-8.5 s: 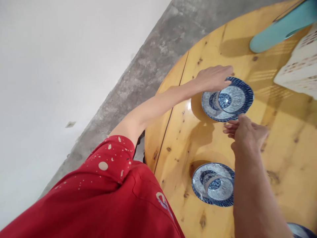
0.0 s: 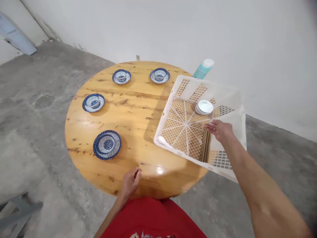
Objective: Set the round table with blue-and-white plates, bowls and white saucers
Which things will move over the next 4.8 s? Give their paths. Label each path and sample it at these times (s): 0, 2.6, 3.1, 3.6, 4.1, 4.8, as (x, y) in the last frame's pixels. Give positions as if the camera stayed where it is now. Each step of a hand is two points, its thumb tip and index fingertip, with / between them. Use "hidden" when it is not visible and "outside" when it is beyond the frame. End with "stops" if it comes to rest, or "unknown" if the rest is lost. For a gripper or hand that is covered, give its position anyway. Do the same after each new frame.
stack of white saucers: (205, 107) (156, 181) (121, 192) (110, 188) (118, 180) (119, 145)
left hand: (140, 171)/(142, 174) (148, 183)/(154, 176) (115, 189)/(120, 184) (105, 186)/(111, 177) (113, 177)/(117, 173) (114, 144)/(117, 142)
right hand: (212, 122)/(213, 122) (158, 181)/(160, 173) (123, 193)/(130, 187) (112, 188)/(120, 181) (121, 180)/(128, 172) (119, 148)/(124, 145)

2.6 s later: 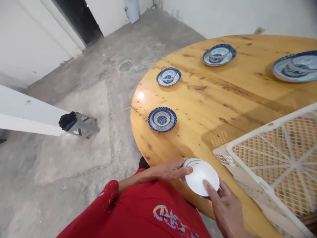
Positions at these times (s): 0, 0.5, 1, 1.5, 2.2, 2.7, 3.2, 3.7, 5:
stack of white saucers: (201, 177) (157, 157) (151, 148) (162, 148) (180, 121) (186, 102) (192, 99) (199, 93) (199, 88)
left hand: (198, 171)/(201, 171) (154, 151)/(156, 152) (147, 144)/(151, 141) (157, 142)/(160, 142) (174, 117)/(174, 118) (182, 100)/(183, 102) (187, 96)/(188, 99) (195, 90)/(196, 93) (168, 96)/(171, 98)
right hand: (203, 179)/(204, 174) (158, 159)/(162, 160) (151, 149)/(157, 150) (163, 149)/(168, 149) (179, 123)/(182, 125) (184, 103)/(187, 104) (189, 102)/(193, 101) (197, 98)/(200, 96) (210, 98)/(206, 104)

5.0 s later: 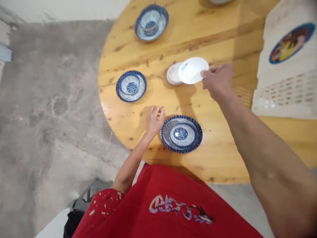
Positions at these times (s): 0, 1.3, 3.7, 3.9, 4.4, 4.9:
white saucer: (193, 70) (219, 138) (219, 141) stops
white saucer: hidden hidden (160, 110) (148, 114) (144, 113) (143, 112)
left hand: (162, 112)/(165, 110) (153, 129)/(156, 128) (157, 116)/(158, 119) (145, 118)/(145, 122) (140, 115)/(139, 121) (139, 115)/(136, 121)
right hand: (208, 77)/(206, 85) (223, 144)/(222, 150) unknown

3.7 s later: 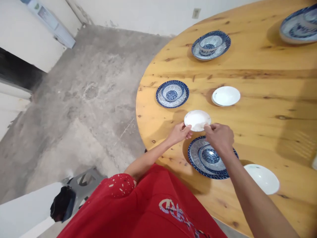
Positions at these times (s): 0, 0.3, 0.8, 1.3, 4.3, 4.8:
white saucer: (197, 120) (182, 121) (178, 120) (177, 120) stops
white saucer: hidden hidden hidden hidden (212, 102) (150, 124)
left hand: (191, 125)/(191, 129) (175, 124)/(174, 128) (171, 120)/(167, 125) (170, 119)/(165, 123) (204, 93)/(202, 100) (145, 119)/(143, 124)

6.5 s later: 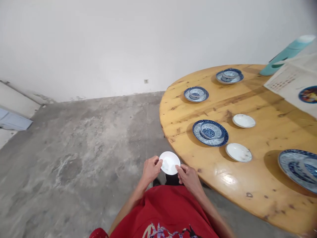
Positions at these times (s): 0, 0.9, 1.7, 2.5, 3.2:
white saucer: (169, 163) (180, 113) (197, 106) stops
left hand: (161, 160)/(159, 167) (175, 111)/(171, 113) (190, 105)/(191, 108) stops
right hand: (176, 165)/(180, 174) (182, 115)/(180, 123) unknown

